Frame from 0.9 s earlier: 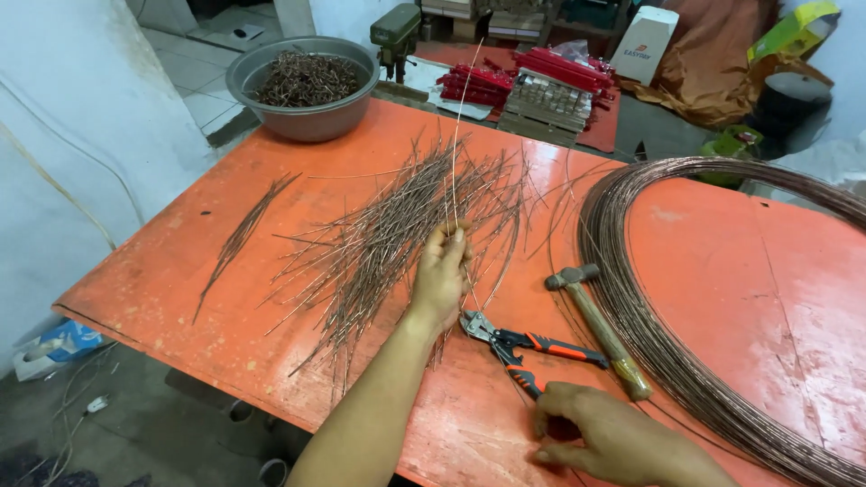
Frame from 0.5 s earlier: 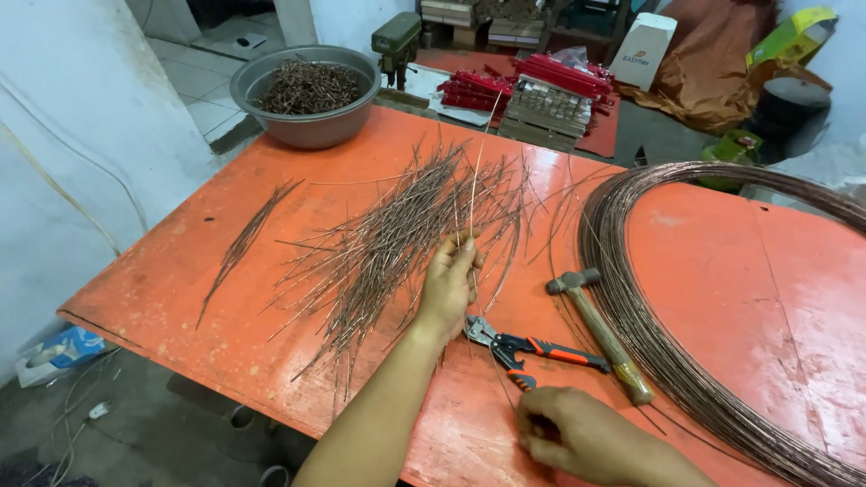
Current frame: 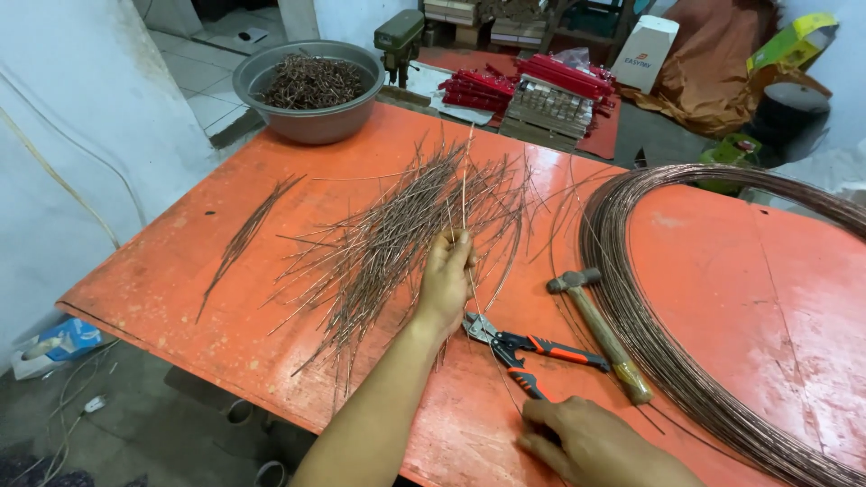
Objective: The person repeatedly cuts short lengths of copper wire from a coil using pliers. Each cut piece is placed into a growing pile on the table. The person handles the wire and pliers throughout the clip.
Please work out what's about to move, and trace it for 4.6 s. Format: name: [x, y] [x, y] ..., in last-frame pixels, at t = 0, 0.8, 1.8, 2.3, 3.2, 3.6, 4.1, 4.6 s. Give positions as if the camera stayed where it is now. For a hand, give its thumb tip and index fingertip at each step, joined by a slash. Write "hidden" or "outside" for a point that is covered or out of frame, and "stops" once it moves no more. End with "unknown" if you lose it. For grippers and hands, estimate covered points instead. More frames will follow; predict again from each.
pliers with black and orange handles: [513, 348] [513, 348] [512, 344] [514, 322] [517, 348] [512, 362] stops
long copper wire strand: [476, 298] [470, 301] [461, 318] [458, 321] [454, 334] stops
left hand: [464, 235]/[468, 240] [451, 234]/[476, 234] [453, 234]/[473, 236] [446, 232]/[469, 232] [441, 224]/[462, 224] [442, 225]/[463, 225] [452, 228]/[473, 230] [453, 226]/[475, 229]
right hand: [518, 441]/[545, 439] [521, 454]/[540, 457] [534, 382]/[547, 381] [541, 345]/[553, 329] [543, 385]/[534, 346] [549, 390]/[545, 378] [542, 387]/[526, 367] [536, 390]/[525, 353]

